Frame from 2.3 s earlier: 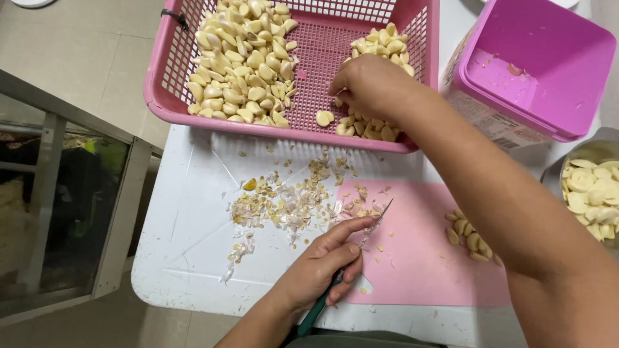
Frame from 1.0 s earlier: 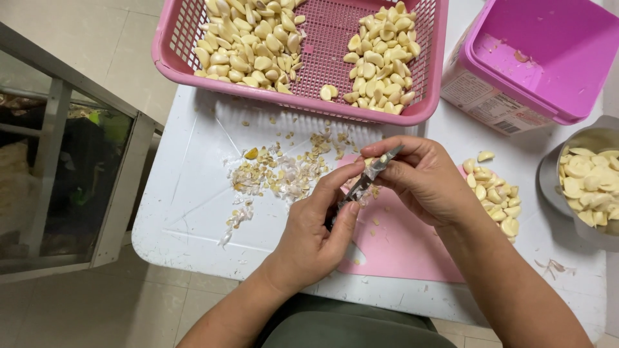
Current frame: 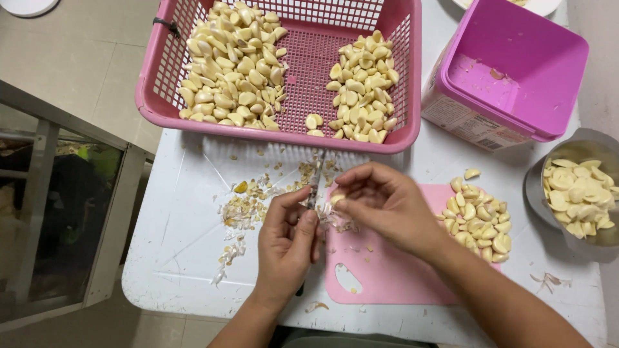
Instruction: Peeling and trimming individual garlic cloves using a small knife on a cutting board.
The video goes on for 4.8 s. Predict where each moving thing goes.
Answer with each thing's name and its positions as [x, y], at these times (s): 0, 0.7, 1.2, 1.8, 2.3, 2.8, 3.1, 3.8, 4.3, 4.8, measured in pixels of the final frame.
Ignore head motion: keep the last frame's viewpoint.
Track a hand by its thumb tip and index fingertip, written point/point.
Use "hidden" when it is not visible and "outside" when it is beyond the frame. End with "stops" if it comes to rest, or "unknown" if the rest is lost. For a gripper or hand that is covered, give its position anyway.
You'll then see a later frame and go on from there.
small knife with green handle: [310, 215] [305, 208] [309, 210] [345, 235] [385, 278] [408, 295] [429, 296] [366, 286] [375, 270] [376, 269]
small garlic clove: hidden hidden hidden hidden hidden hidden [506, 253] [411, 251] [406, 246] [409, 244]
left hand: [313, 216]/[313, 194] [305, 212]/[302, 199] [309, 211]/[305, 197] [345, 224]/[349, 216] [352, 300]/[392, 272] [378, 324]/[410, 291] [406, 315]/[434, 298] [350, 311]/[371, 281] [347, 306]/[377, 265] [343, 305]/[375, 266]
right hand: [340, 207]/[337, 185] [334, 99]/[316, 103] [325, 126]/[327, 123] [494, 199]/[489, 183] [483, 263]/[487, 255] [489, 263]/[493, 261] [504, 259]/[514, 251] [415, 256]/[412, 246] [408, 251]/[408, 247] [408, 249]/[410, 244]

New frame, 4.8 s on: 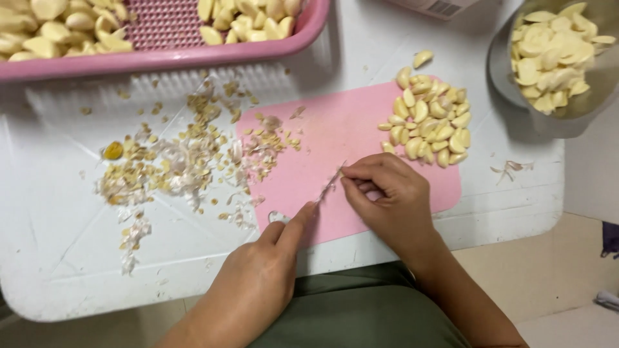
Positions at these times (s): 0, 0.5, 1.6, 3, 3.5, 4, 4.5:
small knife with green handle: [311, 208] [293, 185] [318, 183] [333, 197] [322, 187] [335, 195] [331, 176]
small garlic clove: [342, 172] hidden [369, 154] [350, 162] [356, 186] stops
left hand: [280, 257]/[310, 205] [265, 245]/[292, 179] [318, 198]/[327, 152] [333, 209]/[340, 173] [324, 198]/[334, 164] [332, 207]/[343, 171] [326, 192]/[336, 159]
right hand: [343, 177]/[343, 173] [382, 170]/[380, 167] [375, 159]/[364, 141] [362, 152]/[349, 145] [355, 161]/[346, 146] [359, 156]/[350, 144] [351, 160]/[343, 146]

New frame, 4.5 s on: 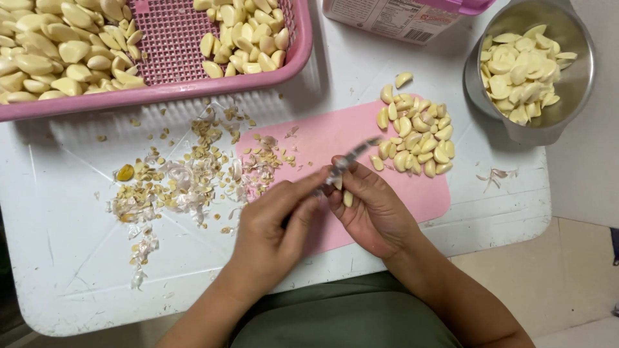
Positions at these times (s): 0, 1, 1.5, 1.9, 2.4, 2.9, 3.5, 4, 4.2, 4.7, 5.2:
small knife with green handle: [320, 189] [305, 194] [311, 190] [302, 190] [289, 204] [297, 206] [249, 196] [248, 197] [252, 194] [260, 194] [309, 205]
small garlic clove: [338, 180] [336, 162] [337, 162] [380, 143] hidden hidden hidden hidden hidden hidden hidden
left hand: [316, 203]/[324, 173] [303, 212]/[311, 175] [306, 217]/[318, 180] [304, 211]/[311, 182] [268, 247]/[287, 196] [293, 226]/[301, 180] [247, 205]/[233, 159] [241, 204]/[228, 159] [247, 202]/[233, 158] [255, 202]/[241, 158] [306, 217]/[307, 172]
right hand: [341, 174]/[334, 161] [337, 164]/[346, 161] [339, 163]/[347, 162] [381, 151]/[381, 138] [375, 150]/[377, 142] [387, 147]/[385, 138] [302, 163]/[293, 153] [294, 158]/[289, 153] [281, 168]/[281, 157] [330, 181]/[327, 188] [374, 158]/[366, 158]

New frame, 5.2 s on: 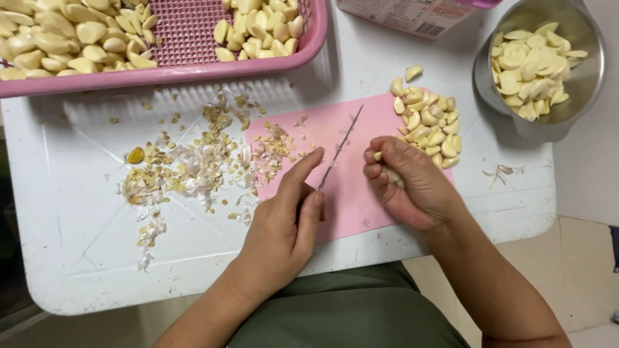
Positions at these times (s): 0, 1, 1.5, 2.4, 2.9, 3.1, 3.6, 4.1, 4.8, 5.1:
small knife with green handle: [319, 189] [323, 195] [331, 193] [331, 190] [331, 187] [331, 187] [324, 183] [328, 185] [321, 180] [322, 182]
slender garlic clove: [378, 156] [364, 169] [343, 174] [349, 170] [349, 161] [348, 162] [347, 166] [346, 158] [345, 162] [346, 155]
left hand: [316, 200]/[318, 156] [323, 205]/[325, 170] [328, 204]/[334, 170] [329, 197]/[339, 168] [328, 196]/[335, 159] [330, 195]/[337, 160] [324, 189]/[335, 159] [327, 193]/[332, 155] [315, 186]/[329, 155] [325, 189]/[335, 155]
right hand: [383, 147]/[375, 148] [377, 169]/[373, 165] [347, 181]/[349, 175] [350, 173]/[350, 167] [350, 171]/[349, 162] [349, 174]/[349, 164] [345, 174]/[348, 167] [348, 168]/[348, 163] [347, 164]/[344, 156] [346, 167]/[348, 152]

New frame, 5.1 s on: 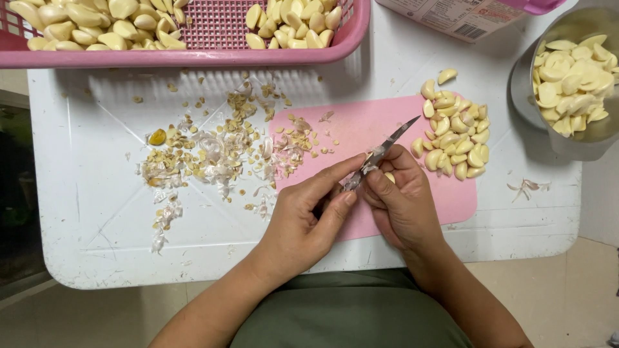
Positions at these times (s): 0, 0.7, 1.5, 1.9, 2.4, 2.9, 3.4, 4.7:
small knife with green handle: [348, 185] [341, 182] [348, 189] [330, 174] [332, 179] [351, 200] [349, 200] [354, 206]
plump garlic clove: hidden hidden hidden hidden [414, 151] [380, 163] [375, 168] [376, 181]
left hand: [351, 192]/[364, 158] [337, 184]/[354, 155] [346, 197]/[362, 167] [327, 181]/[340, 149] [329, 186]/[342, 155] [351, 210]/[361, 167] [354, 212]/[368, 170] [350, 218]/[367, 181]
right hand: [370, 170]/[373, 155] [372, 168]/[375, 153] [368, 172]/[364, 153] [413, 164]/[403, 153] [415, 155]/[422, 143] [387, 159]/[378, 160] [375, 162]/[368, 168] [386, 183]/[377, 182]

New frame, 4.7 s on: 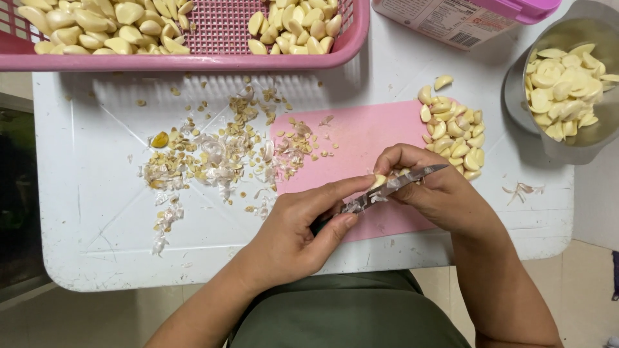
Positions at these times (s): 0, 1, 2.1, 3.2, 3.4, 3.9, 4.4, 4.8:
small knife with green handle: [358, 204] [350, 200] [330, 176] [345, 177] [350, 179] [364, 188] [310, 185] [316, 178]
plump garlic clove: [378, 181] [373, 178] [370, 175] [383, 162] [384, 155] [380, 153] [368, 144] [353, 156]
left hand: [354, 216]/[371, 180] [346, 210]/[364, 181] [338, 188]/[339, 145] [342, 185]/[356, 151] [342, 190]/[357, 154] [358, 197]/[375, 169] [305, 190]/[317, 149] [318, 194]/[331, 149]
right hand: [388, 183]/[379, 182] [378, 177]/[375, 183] [367, 181]/[366, 170] [381, 172]/[387, 158] [387, 164]/[382, 151] [380, 161]/[380, 159] [376, 142]/[361, 147] [358, 154]/[345, 154]

